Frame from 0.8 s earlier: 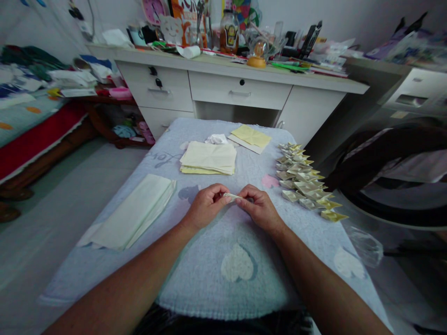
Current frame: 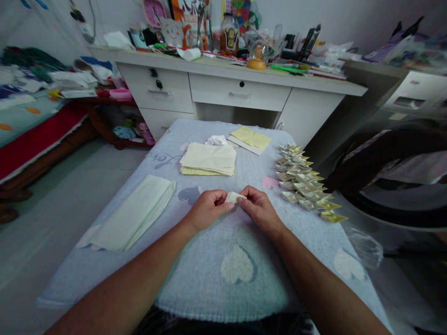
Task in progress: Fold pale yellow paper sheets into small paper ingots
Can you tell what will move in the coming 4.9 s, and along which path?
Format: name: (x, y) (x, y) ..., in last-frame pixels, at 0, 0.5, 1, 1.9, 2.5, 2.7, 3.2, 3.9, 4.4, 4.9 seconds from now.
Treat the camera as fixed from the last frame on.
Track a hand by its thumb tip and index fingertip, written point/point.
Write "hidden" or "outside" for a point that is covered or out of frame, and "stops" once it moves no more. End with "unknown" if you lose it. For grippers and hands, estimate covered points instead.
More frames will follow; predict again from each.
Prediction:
small folded pale yellow paper: (234, 197) (237, 198) (239, 199) (235, 201) (234, 202) (234, 201) (233, 201) (231, 202) (233, 208) (234, 211)
right hand: (237, 200)/(240, 203) (237, 201)/(243, 206) (236, 204)/(240, 208) (237, 206)/(240, 211) (238, 207)/(244, 213) (239, 207)/(244, 214) (238, 206)/(241, 214) (235, 205)/(235, 208) (235, 206)/(238, 208) (236, 207)/(239, 211)

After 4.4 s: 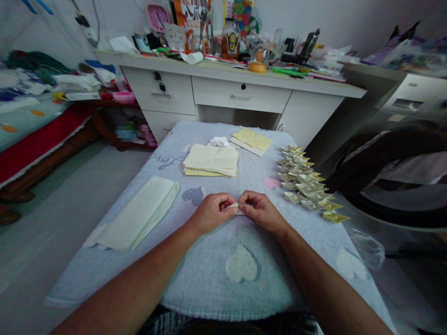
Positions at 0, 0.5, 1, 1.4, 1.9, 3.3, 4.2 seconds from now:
small folded pale yellow paper: (236, 208) (237, 211) (233, 201) (232, 198) (236, 198) (236, 201) (241, 198)
left hand: (237, 210)/(234, 212) (238, 211)/(233, 215) (238, 206)/(234, 203) (233, 199)/(232, 194) (237, 201)/(235, 194) (237, 199)/(234, 192) (241, 207)/(237, 199)
right hand: (239, 206)/(241, 209) (239, 207)/(242, 211) (239, 202)/(243, 207) (237, 203)/(240, 198) (234, 207)/(241, 197) (236, 205)/(238, 202) (239, 200)/(243, 203)

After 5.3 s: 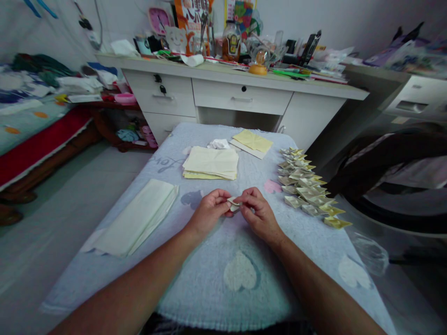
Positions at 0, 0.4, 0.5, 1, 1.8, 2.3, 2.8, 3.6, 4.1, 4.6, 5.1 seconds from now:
small folded pale yellow paper: (233, 204) (233, 202) (234, 202) (236, 202) (235, 206) (235, 210) (234, 212) (232, 212) (232, 212) (229, 217) (227, 216)
left hand: (234, 204)/(231, 198) (237, 209)/(232, 197) (236, 210)/(232, 196) (240, 211)/(237, 205) (238, 206)/(235, 208) (237, 206)/(235, 207) (236, 205)/(232, 208) (235, 205)/(232, 207) (232, 207)/(231, 203) (225, 211)/(229, 213) (225, 219)/(228, 217)
right hand: (241, 207)/(233, 204) (240, 207)/(236, 198) (240, 205)/(240, 194) (237, 205)/(239, 209) (236, 207)/(238, 215) (232, 214)/(234, 221) (233, 213)/(236, 222) (231, 216)/(235, 222) (240, 216)/(236, 210) (233, 219)/(230, 216) (232, 218)/(230, 219)

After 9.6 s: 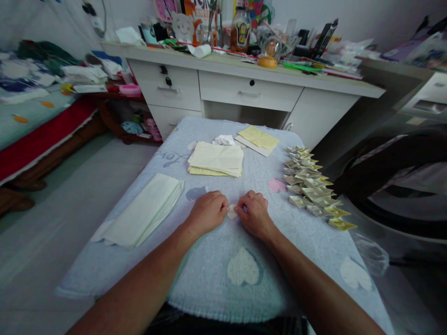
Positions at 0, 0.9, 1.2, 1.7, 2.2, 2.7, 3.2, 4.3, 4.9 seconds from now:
left hand: (226, 208)/(225, 213) (232, 209)/(230, 207) (235, 210)/(233, 209) (236, 206)/(236, 207) (237, 206)/(235, 209) (236, 206)/(235, 207) (238, 213)/(235, 211) (229, 207)/(233, 210) (234, 213)/(232, 217)
right hand: (236, 207)/(238, 210) (236, 210)/(238, 206) (237, 211)/(239, 211) (237, 210)/(239, 211) (238, 208)/(239, 217) (237, 210)/(239, 215) (238, 209)/(242, 215) (245, 211)/(239, 207) (242, 214)/(236, 214)

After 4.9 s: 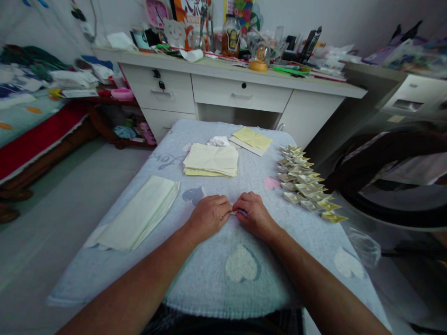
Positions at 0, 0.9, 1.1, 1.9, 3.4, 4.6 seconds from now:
small folded pale yellow paper: (233, 212) (232, 211) (231, 210) (231, 206) (231, 208) (234, 203)
left hand: (230, 212)/(229, 215) (231, 211)/(230, 216) (231, 211)/(229, 215) (227, 207)/(226, 214) (227, 211)/(228, 211) (235, 204)/(232, 205)
right hand: (238, 212)/(232, 212) (234, 211)/(234, 211) (233, 211)/(233, 211) (235, 207)/(235, 209) (234, 209)/(233, 209) (235, 202)/(239, 213)

